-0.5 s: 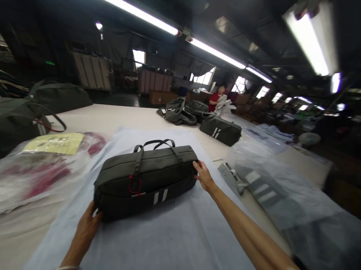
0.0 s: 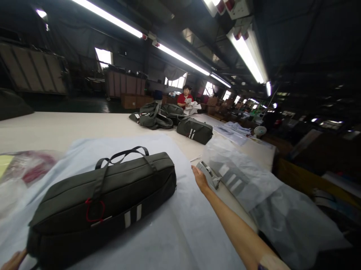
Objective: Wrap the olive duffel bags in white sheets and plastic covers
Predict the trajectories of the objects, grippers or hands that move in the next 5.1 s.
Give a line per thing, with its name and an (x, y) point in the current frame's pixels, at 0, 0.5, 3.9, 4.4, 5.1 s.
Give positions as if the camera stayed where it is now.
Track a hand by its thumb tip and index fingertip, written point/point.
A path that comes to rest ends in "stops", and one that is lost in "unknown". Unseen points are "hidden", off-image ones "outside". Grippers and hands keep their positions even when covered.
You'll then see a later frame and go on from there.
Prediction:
right hand: (191, 167)/(189, 166) (182, 187)/(180, 179) unknown

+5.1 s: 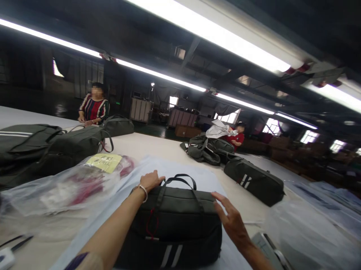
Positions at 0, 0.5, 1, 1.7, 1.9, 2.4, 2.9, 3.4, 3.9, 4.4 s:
olive duffel bag with white stripes and red loop: (172, 225) (169, 217) (172, 214) (166, 222) (163, 223) (160, 226) (166, 230) (165, 227) (166, 228) (167, 231)
left hand: (165, 176)/(161, 174) (170, 179)/(169, 176) (170, 188)/(170, 188) (168, 184)/(170, 187) (166, 186)/(170, 188) (161, 179)/(164, 179) (159, 180)/(158, 173) (148, 238)/(145, 242) (146, 224)/(145, 228) (147, 234)/(145, 242)
right hand: (216, 205)/(212, 196) (193, 194)/(190, 188) (195, 193)/(186, 178) (175, 190)/(166, 181) (169, 186)/(165, 178) (164, 218)/(162, 213) outside (169, 238)/(172, 249) (168, 234)/(172, 243) (165, 239)/(170, 249)

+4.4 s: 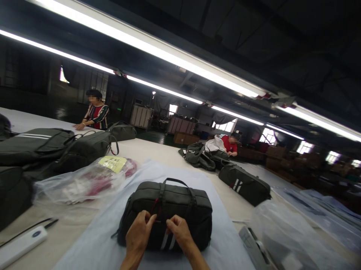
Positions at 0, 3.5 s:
olive duffel bag with white stripes and red loop: (167, 214) (183, 217)
left hand: (152, 214)/(150, 220) (157, 200)/(158, 184)
right hand: (166, 218)/(169, 227) (208, 216)/(209, 201)

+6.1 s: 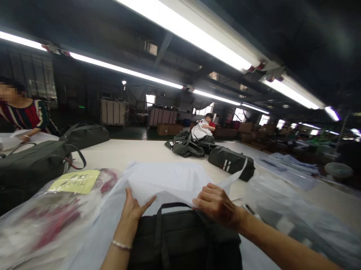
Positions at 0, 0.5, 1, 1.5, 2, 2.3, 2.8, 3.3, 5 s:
white wrapping sheet: (172, 194) (182, 234) (164, 259) (165, 259) (170, 245) (168, 247) (175, 246) (167, 229) (169, 235)
right hand: (194, 205)/(198, 206) outside outside outside (218, 264)/outside (220, 264)/outside (215, 157)/(213, 153) (190, 226)/(188, 217) (188, 227)/(184, 213)

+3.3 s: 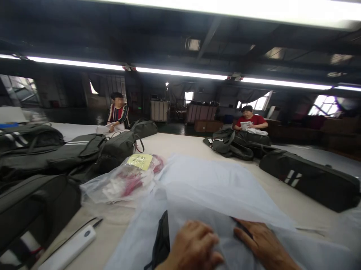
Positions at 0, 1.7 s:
left hand: (226, 262)/(220, 245) (169, 174)/(177, 179)
right hand: (236, 230)/(233, 220) (234, 230)/(229, 213)

